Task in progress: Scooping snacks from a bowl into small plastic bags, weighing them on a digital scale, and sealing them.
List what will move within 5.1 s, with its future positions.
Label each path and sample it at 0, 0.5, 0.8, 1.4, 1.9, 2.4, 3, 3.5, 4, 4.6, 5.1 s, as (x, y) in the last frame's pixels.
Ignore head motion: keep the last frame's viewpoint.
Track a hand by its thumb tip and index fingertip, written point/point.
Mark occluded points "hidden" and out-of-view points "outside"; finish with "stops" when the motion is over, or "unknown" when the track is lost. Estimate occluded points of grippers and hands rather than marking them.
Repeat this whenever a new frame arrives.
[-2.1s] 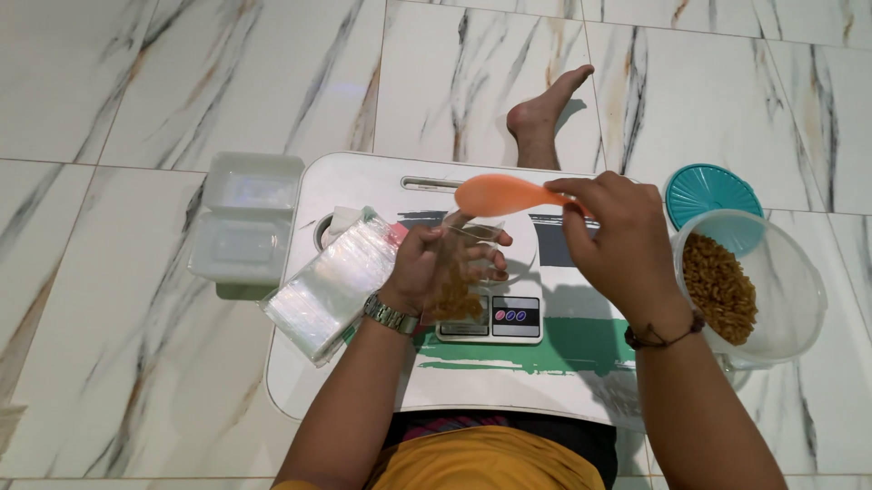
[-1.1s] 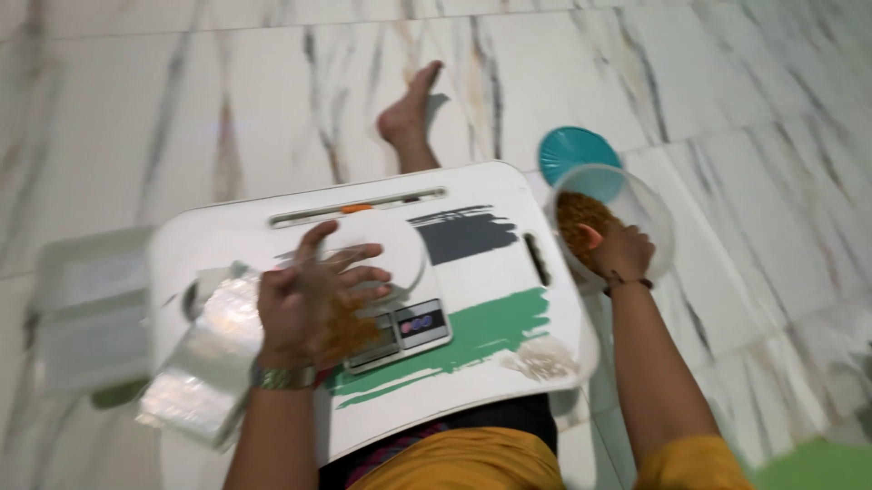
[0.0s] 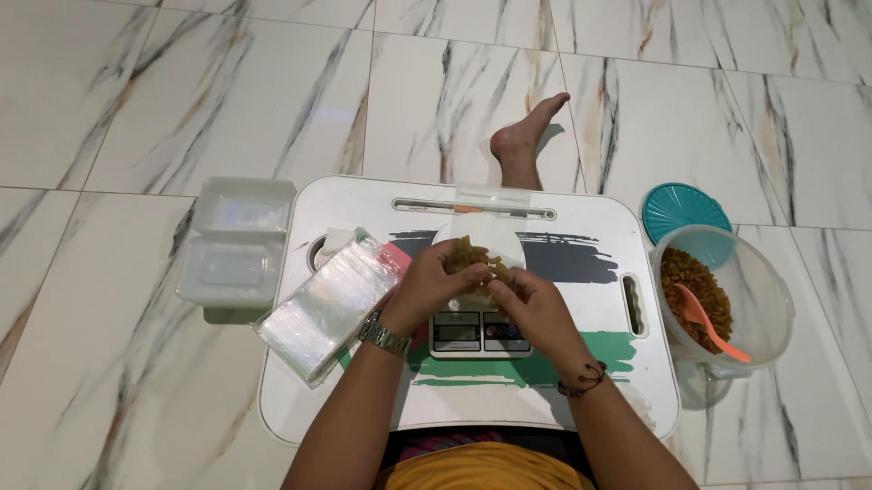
small clear bag of snacks: (480, 259) (488, 261) (497, 263) (499, 270) (488, 260) (485, 257) (485, 257) (497, 258) (535, 251) (501, 286) (501, 323)
left hand: (491, 270)/(483, 263) (491, 267)/(480, 282) (482, 282)/(471, 293) (478, 265)/(474, 253) (439, 230)/(446, 233) (430, 225)/(439, 229) (432, 225)/(439, 229) (433, 227)/(441, 231) (461, 244)/(468, 237) (486, 291)/(486, 292) (485, 326)/(485, 322)
right hand: (491, 282)/(491, 292) (506, 273)/(498, 277) (516, 267)/(514, 248) (512, 268)/(524, 250) (503, 256)/(540, 237) (550, 247)/(554, 238) (547, 247)/(551, 237) (527, 258)/(537, 247) (578, 258)/(589, 255) (522, 278)/(525, 256) (557, 276)/(554, 255)

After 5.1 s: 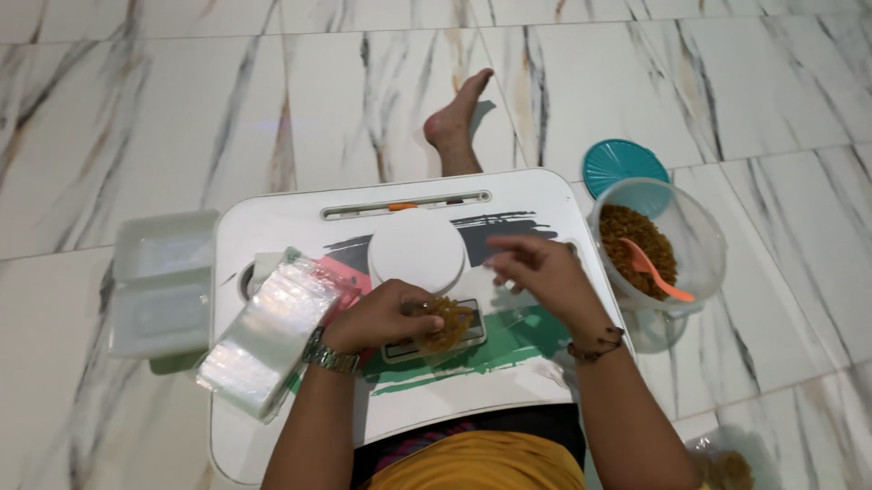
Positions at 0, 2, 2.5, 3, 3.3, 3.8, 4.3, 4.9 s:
small clear bag of snacks: (444, 324) (755, 470) (742, 470) hidden hidden hidden hidden hidden
stack of clear plastic bags: (270, 333) hidden hidden hidden hidden (266, 354) (306, 290) (360, 282)
right hand: (496, 264)/(492, 243) (752, 432)/(740, 421) (749, 432)/(737, 423) (737, 418)/(759, 420) (765, 388)/(785, 383) (615, 253)/(626, 233) (504, 262)/(500, 247) (432, 265)/(420, 257)

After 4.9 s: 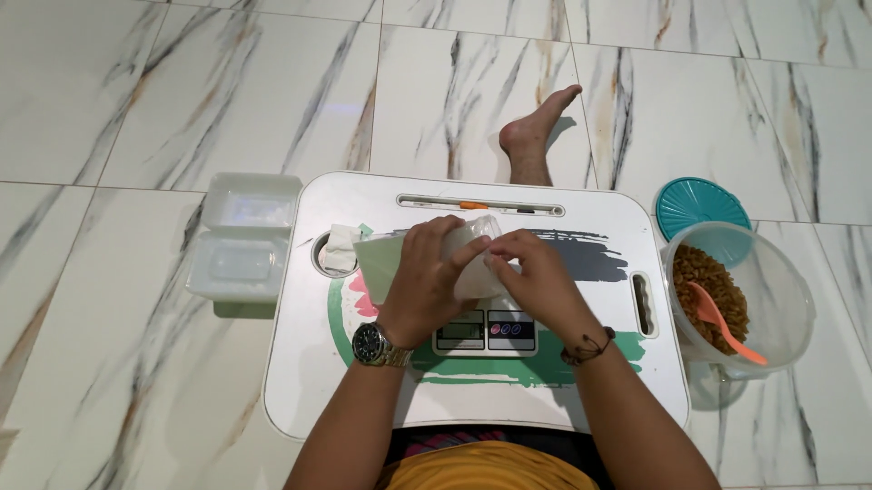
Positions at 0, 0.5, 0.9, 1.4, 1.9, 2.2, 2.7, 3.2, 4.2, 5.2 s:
stack of clear plastic bags: (429, 265) (435, 264) (437, 265) (397, 255) (342, 263) (338, 254) (348, 250) stops
empty clear plastic bag: hidden hidden hidden (511, 246) (523, 256) (520, 258) (497, 259) (480, 252) (487, 255) (508, 274)
left hand: (476, 290)/(492, 238) (480, 294)/(498, 240) (481, 294)/(498, 239) (450, 273)/(448, 204) (408, 263)/(390, 200) (406, 269)/(411, 219) (514, 301)/(517, 281) (506, 289)/(496, 288) (500, 287)/(495, 289) (490, 285)/(485, 300)
right hand: (493, 264)/(483, 254) (500, 269)/(486, 273) (494, 272)/(488, 275) (553, 238)/(546, 240) (564, 265)/(556, 255) (559, 266)/(551, 255) (523, 282)/(511, 249) (516, 300)/(497, 252) (507, 301)/(497, 250) (501, 285)/(507, 317)

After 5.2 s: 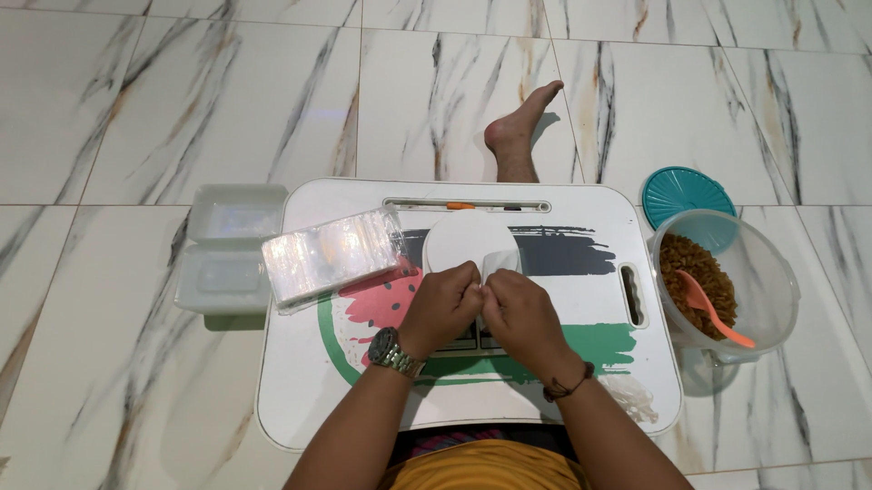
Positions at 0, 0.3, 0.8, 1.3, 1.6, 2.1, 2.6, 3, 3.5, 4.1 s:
orange plastic spoon: (707, 306) (707, 306) (707, 306) (707, 306) (707, 306) (707, 306) (707, 306) (707, 306) (707, 306) (696, 274)
empty clear plastic bag: (493, 269) (490, 268) (493, 283) (483, 279) (492, 283) (493, 285) (503, 276) (498, 290) (494, 274) (437, 256)
left hand: (476, 282)/(472, 296) (467, 280)/(465, 289) (516, 326)/(495, 241) (508, 301)/(495, 252) (516, 301)/(502, 252) (509, 287)/(499, 257) (474, 259)/(477, 231) (516, 300)/(511, 254) (509, 300)/(495, 246) (430, 258)/(429, 208)
right hand: (486, 281)/(494, 312) (496, 277)/(502, 308) (506, 283)/(513, 317) (492, 290)/(487, 288) (488, 303)/(489, 273) (478, 305)/(486, 290) (510, 305)/(514, 257) (501, 306)/(504, 268) (524, 282)/(520, 258) (685, 266)/(707, 298)

